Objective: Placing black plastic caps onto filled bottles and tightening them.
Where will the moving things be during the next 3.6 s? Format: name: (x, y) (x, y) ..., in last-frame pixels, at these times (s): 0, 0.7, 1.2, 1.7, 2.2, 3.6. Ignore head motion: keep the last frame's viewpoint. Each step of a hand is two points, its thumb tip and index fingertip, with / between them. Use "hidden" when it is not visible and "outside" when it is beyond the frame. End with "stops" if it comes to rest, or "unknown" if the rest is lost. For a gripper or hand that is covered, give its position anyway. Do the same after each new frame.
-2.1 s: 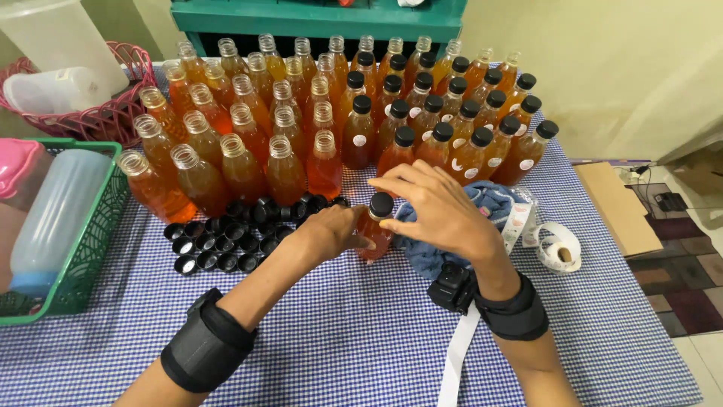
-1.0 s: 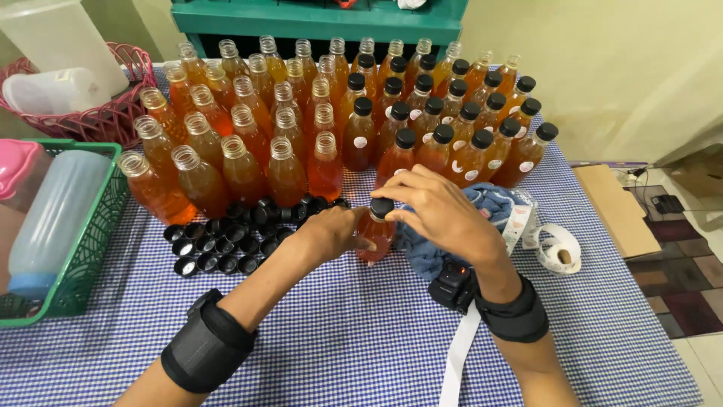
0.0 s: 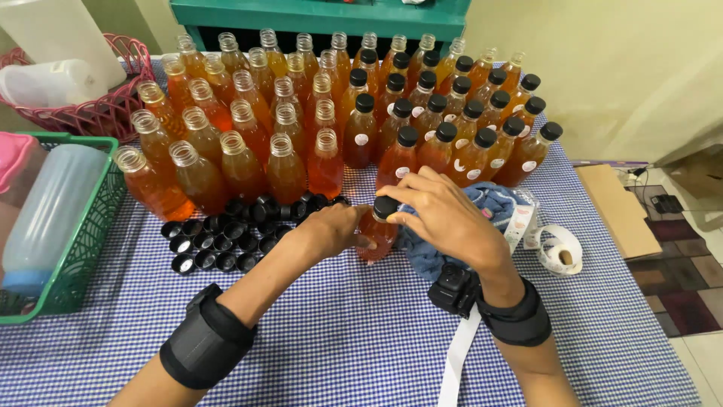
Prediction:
right hand: (391, 223)/(382, 193) (390, 222)/(384, 193) (380, 223)/(385, 191) (392, 220)/(370, 188) (387, 220)/(389, 191) (370, 227)/(395, 199)

